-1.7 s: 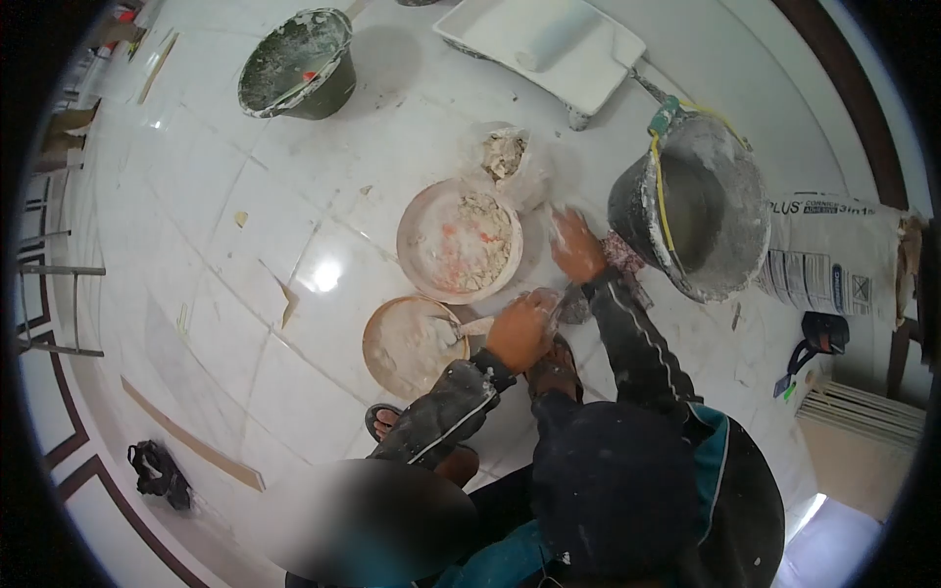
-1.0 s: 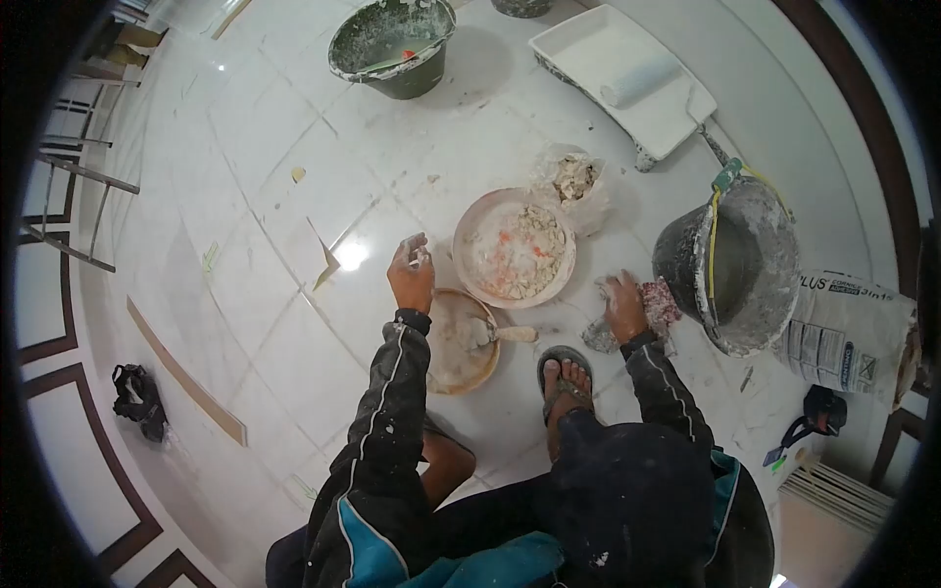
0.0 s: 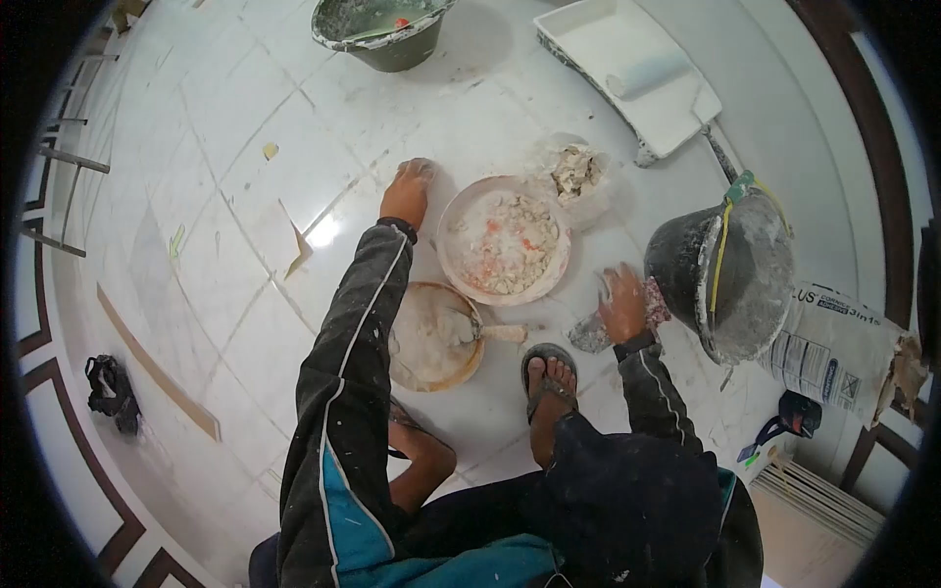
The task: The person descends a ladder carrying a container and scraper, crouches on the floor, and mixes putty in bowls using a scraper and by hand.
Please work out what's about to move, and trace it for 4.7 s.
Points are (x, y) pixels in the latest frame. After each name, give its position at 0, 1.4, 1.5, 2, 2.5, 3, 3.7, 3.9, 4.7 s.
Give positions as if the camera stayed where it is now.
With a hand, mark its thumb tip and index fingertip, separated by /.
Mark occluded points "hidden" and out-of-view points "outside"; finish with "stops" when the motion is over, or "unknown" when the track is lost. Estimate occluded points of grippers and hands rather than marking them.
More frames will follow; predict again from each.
pink putty-coated bowl: (503, 240) (503, 240) (503, 240) (503, 240) (503, 240) (503, 240) (531, 195) (507, 213) (493, 216)
clear plastic bag of putty scraps: (573, 178) (578, 177) (583, 167) (530, 109) (567, 110) stops
left hand: (419, 185)/(429, 171) (539, 144)/(527, 131) (525, 129)/(517, 124) (463, 111)/(451, 109) (449, 122)/(445, 134) (510, 110)/(509, 93) (470, 208)/(464, 185) (461, 223)/(454, 203) (444, 213)/(437, 185)
right hand: (606, 295)/(604, 274) (602, 160)/(615, 154) (612, 144)/(619, 140) (571, 103)/(572, 95) (574, 166)/(586, 149) (563, 199)/(588, 179) (586, 240)/(584, 219) (550, 268)/(554, 240) (519, 280)/(495, 266)

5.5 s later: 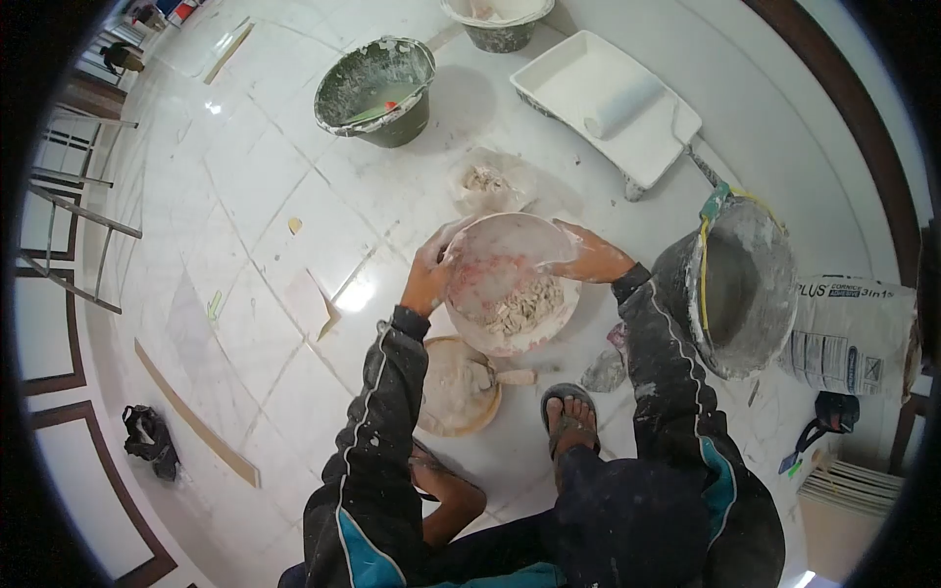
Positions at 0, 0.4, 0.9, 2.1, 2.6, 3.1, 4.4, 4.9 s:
pink putty-coated bowl: (510, 282) (548, 214) (508, 102) (516, 111) (482, 154) (482, 173) (549, 156) (471, 239)
clear plastic bag of putty scraps: (488, 184) (488, 184) (460, 186) (466, 189) (475, 198) (487, 223) (473, 193) (473, 193)
left hand: (462, 236)/(467, 217) (437, 170)/(432, 184) (435, 169)/(435, 171) (436, 161)/(441, 170) (423, 170)/(439, 167) (429, 168)/(437, 162) (399, 188)/(410, 177) (399, 251)/(404, 226)
right hand: (550, 263)/(553, 216) (608, 233)/(595, 224) (573, 116)/(550, 116) (569, 150)/(580, 123) (541, 157)/(545, 130) (530, 176)/(543, 141) (619, 197)/(616, 165) (517, 292)/(489, 257)

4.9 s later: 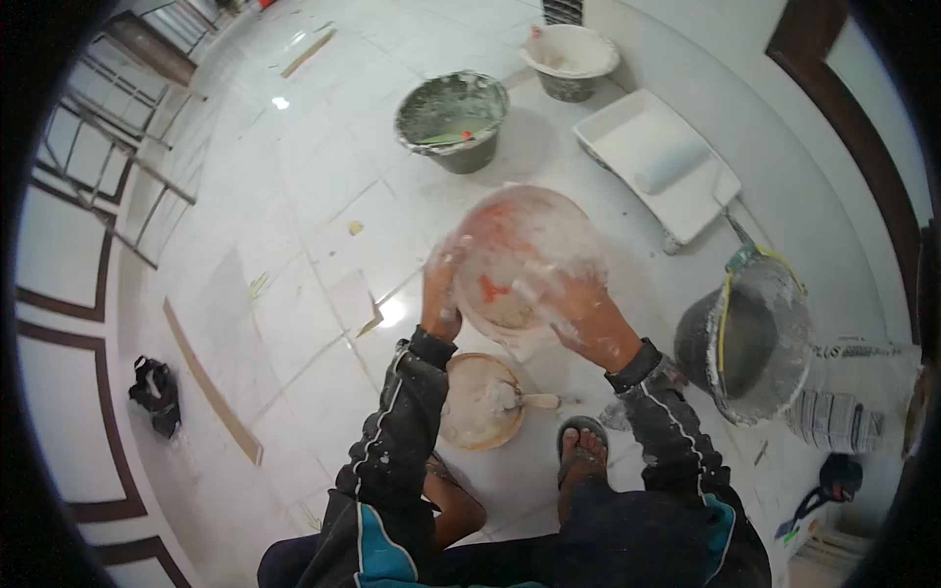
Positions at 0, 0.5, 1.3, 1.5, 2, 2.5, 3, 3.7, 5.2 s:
pink putty-coated bowl: (526, 262) (516, 311) (526, 301) (514, 309) (493, 304) (508, 309) (519, 314) (577, 319) (603, 301)
left hand: (464, 260)/(470, 240) (471, 293)/(478, 274) (485, 305)/(485, 284) (460, 290)/(474, 283) (439, 292)/(448, 271) (456, 284)/(472, 279) (457, 283)/(474, 277) (537, 295)/(544, 291) (550, 309)/(541, 296)
right hand: (560, 312)/(542, 277) (505, 375)/(487, 360) (535, 352)/(526, 346) (536, 344)/(525, 326) (549, 231)/(547, 214) (527, 353)/(513, 345) (545, 295)/(540, 283) (597, 307)/(602, 302) (614, 437)/(621, 417)

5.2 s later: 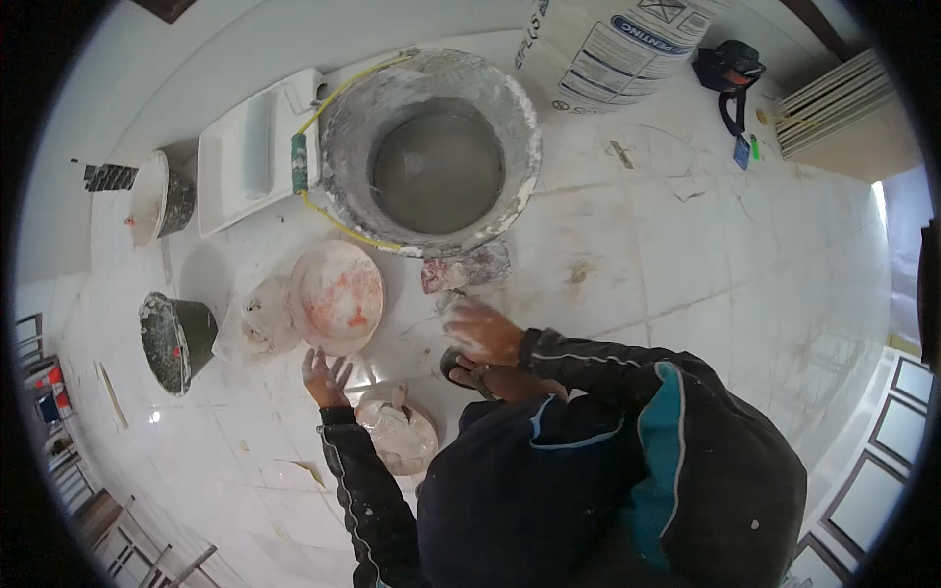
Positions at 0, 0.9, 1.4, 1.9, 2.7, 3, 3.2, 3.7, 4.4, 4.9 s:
left hand: (319, 354)/(314, 348) (364, 382)/(362, 366) (464, 402)/(466, 359) (357, 403)/(381, 377) (362, 419)/(338, 384) (329, 406)/(312, 375) (307, 379)/(295, 354) (194, 391)/(187, 378) unknown
right hand: (464, 349)/(447, 333) (512, 301)/(517, 263) (437, 348)/(398, 353) (356, 452)/(325, 422) (387, 408)/(361, 404) (363, 401)/(338, 381) (331, 377)/(314, 354) (167, 381)/(182, 359) unknown

